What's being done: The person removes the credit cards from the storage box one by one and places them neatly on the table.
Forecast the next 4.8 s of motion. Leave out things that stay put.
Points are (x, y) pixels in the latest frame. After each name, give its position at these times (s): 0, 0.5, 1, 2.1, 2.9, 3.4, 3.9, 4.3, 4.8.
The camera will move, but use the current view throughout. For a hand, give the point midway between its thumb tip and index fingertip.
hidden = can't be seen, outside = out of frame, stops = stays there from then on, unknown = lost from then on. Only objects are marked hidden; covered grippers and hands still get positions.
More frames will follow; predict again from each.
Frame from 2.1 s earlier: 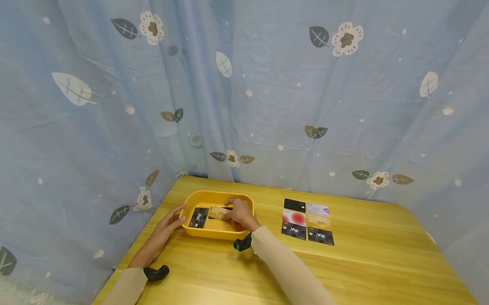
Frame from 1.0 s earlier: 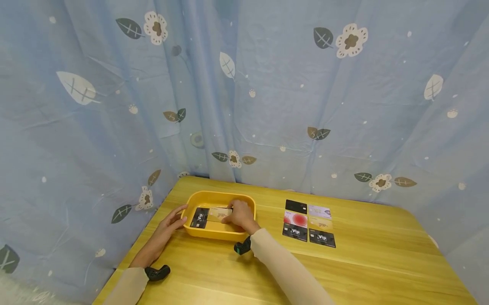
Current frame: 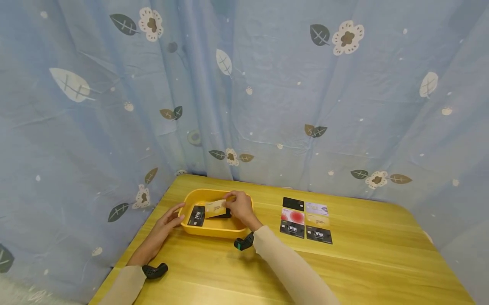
gold credit card: (215, 208) (218, 204) (223, 204) (238, 209) (252, 213) (262, 218) (269, 224) (275, 229) (281, 237)
right hand: (220, 201) (223, 199) (229, 200) (244, 203) (259, 209) (271, 214) (278, 220) (283, 225) (290, 233)

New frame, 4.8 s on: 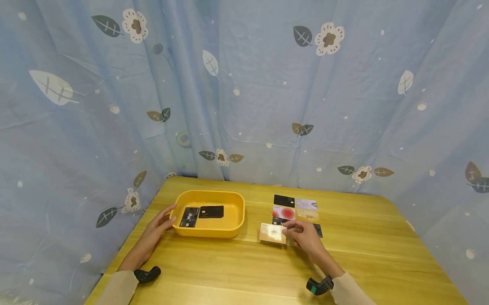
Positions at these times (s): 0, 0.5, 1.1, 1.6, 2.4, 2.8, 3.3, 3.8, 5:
gold credit card: (273, 234) (278, 239) (281, 241) (285, 238) stops
right hand: (281, 229) (286, 235) (286, 240) (288, 239) (287, 237) (282, 231) (270, 224) (257, 216) (223, 202)

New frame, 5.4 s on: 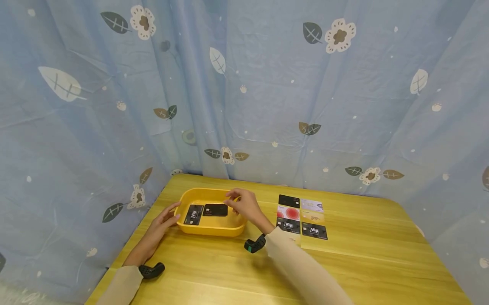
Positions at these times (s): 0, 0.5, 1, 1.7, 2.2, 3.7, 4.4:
right hand: (222, 201) (213, 202) (215, 205) (217, 208) (218, 210) (216, 204) (215, 201)

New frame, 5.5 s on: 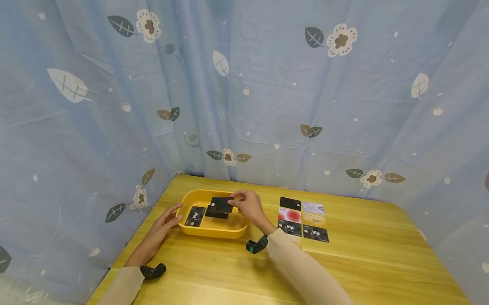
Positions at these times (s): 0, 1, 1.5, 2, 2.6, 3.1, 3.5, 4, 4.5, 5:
black chip card: (222, 204) (234, 207) (242, 210) (251, 214) (262, 219) (270, 223) (278, 228) (292, 237) (304, 244) (312, 250)
right hand: (227, 200) (239, 203) (248, 206) (258, 209) (270, 214) (278, 218) (286, 223) (299, 232) (311, 237) (321, 244)

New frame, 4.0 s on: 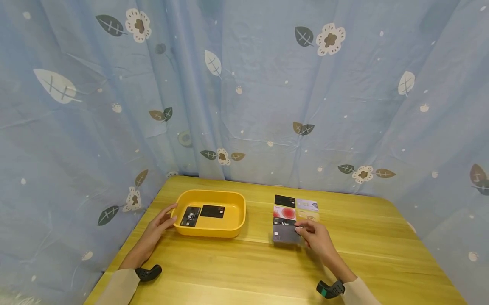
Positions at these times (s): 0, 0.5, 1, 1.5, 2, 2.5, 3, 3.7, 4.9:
black chip card: (287, 234) (298, 240) (307, 246) (314, 248) (315, 246) stops
right hand: (294, 228) (306, 233) (315, 240) (321, 241) (320, 242) (319, 242) (319, 240) (311, 224) (273, 208)

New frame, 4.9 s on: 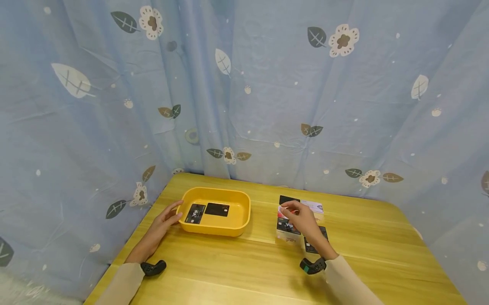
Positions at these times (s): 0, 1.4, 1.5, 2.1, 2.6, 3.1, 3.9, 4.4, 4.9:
right hand: (279, 208) (230, 201) (227, 202) (217, 204) (216, 204) (218, 206) (219, 211) (217, 204) (217, 201)

